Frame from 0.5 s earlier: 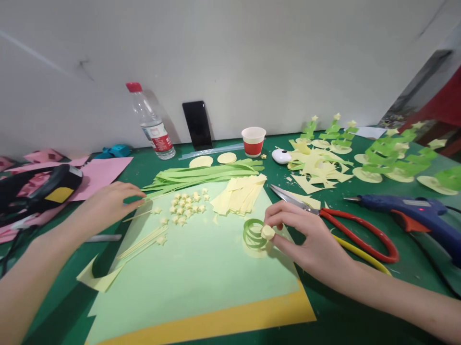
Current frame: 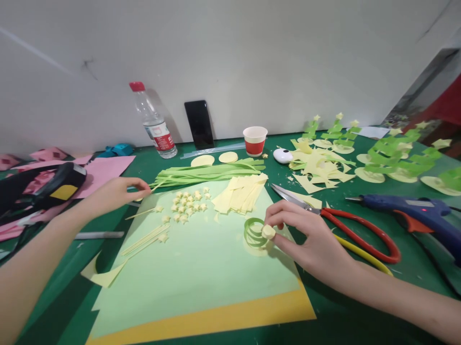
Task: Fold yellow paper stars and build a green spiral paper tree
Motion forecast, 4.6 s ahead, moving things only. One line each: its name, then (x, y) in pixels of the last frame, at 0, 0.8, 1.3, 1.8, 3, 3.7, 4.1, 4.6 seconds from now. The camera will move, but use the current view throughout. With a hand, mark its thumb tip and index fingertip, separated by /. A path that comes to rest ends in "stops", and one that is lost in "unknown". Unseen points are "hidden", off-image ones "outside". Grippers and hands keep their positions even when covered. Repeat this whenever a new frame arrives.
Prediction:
green spiral paper tree with star and round base: (256, 234) (256, 235) (256, 235) (256, 235) (253, 238) (254, 238) (259, 236) (267, 261)
thin yellow stick with paper star: (149, 190) (147, 180) (140, 178) (145, 185) (182, 171) (141, 182) (174, 200) (232, 229)
left hand: (154, 191)/(152, 191) (149, 182)/(155, 183) (151, 183)/(156, 182) (147, 183)/(149, 185) (196, 203)/(201, 200) (148, 192)/(143, 194) (156, 191)/(159, 189) (262, 284)/(260, 274)
right hand: (271, 228)/(268, 237) (270, 229)/(268, 238) (270, 228)/(268, 238) (271, 228)/(267, 238) (268, 231)/(265, 240) (268, 233)/(265, 240) (267, 223)/(274, 234) (270, 242)/(282, 248)

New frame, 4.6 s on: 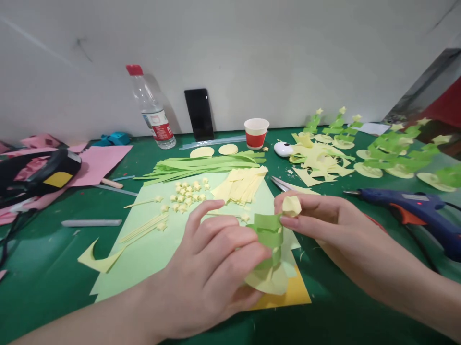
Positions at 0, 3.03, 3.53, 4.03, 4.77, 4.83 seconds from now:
green spiral paper tree with star and round base: (269, 243) (301, 201) (296, 199) (296, 192) (283, 199) (276, 210)
left hand: (264, 265)/(262, 256) (304, 278)/(317, 265) (352, 344)/(351, 321) (290, 258)/(267, 238) unknown
right hand: (273, 225)/(285, 232) (331, 196)/(355, 209) (327, 193)/(340, 208) (328, 188)/(339, 198) (297, 194)/(306, 203) (288, 201)/(296, 211)

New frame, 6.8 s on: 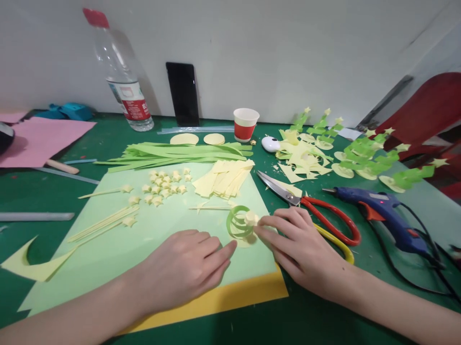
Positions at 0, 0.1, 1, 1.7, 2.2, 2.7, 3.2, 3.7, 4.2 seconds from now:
green spiral paper tree with star and round base: (241, 223) (242, 224) (242, 223) (265, 213) (265, 213) (262, 210) (270, 217) (277, 213) (304, 154)
left hand: (226, 259)/(234, 251) (226, 257)/(234, 250) (226, 258)/(236, 253) (209, 237)/(217, 247) (160, 160)/(159, 137) (149, 151)/(142, 194) (249, 202)/(250, 188) (279, 215)/(281, 226) (223, 124)/(221, 122)
right hand: (273, 240)/(253, 237) (273, 244)/(252, 243) (286, 256)/(247, 250) (315, 221)/(312, 244) (288, 206)/(274, 191) (273, 202)/(272, 201) (298, 206)/(291, 220) (297, 210)/(289, 215) (308, 149)/(308, 165)

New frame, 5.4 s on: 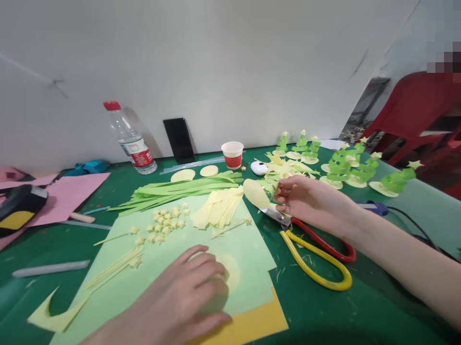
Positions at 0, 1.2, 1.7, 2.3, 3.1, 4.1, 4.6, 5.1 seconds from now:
green spiral paper tree with star and round base: (263, 194) (329, 138) (249, 229) (252, 226) (271, 223) stops
thin yellow stick with paper star: (232, 228) (186, 252) (182, 252) (182, 252) (203, 231) (253, 270) (200, 273) (164, 259)
left hand: (228, 298)/(231, 292) (216, 224)/(220, 230) (211, 216)/(209, 229) (189, 201)/(195, 208) (162, 175)/(163, 180) (271, 161)/(269, 156) (258, 160)/(255, 157) (228, 187)/(226, 186)
right hand: (275, 173)/(274, 182) (331, 140)/(333, 150) (254, 232)/(254, 230) (262, 226)/(256, 210) (180, 248)/(181, 243) (225, 300)/(225, 315) (190, 278)/(182, 303) unknown

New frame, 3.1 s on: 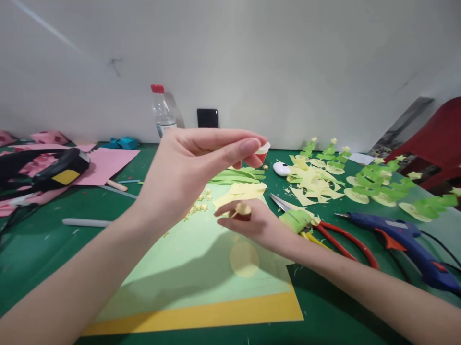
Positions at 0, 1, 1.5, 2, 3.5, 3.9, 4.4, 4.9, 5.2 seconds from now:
green spiral paper tree with star and round base: (296, 220) (296, 220) (296, 220) (296, 220) (270, 234) (266, 234) (270, 220) (273, 220) (270, 227)
thin yellow stick with paper star: (237, 213) (283, 256) (229, 249) (196, 231) stops
left hand: (253, 144)/(271, 144) (302, 162)/(299, 156) (292, 158)/(288, 155) (262, 178)/(258, 176) (251, 229)/(268, 225) (249, 228)/(263, 224) (239, 229)/(257, 239) (252, 237)/(269, 233) (264, 241)/(266, 247)
right hand: (218, 222)/(216, 219) (260, 273)/(259, 285) (226, 249)/(222, 266) unknown

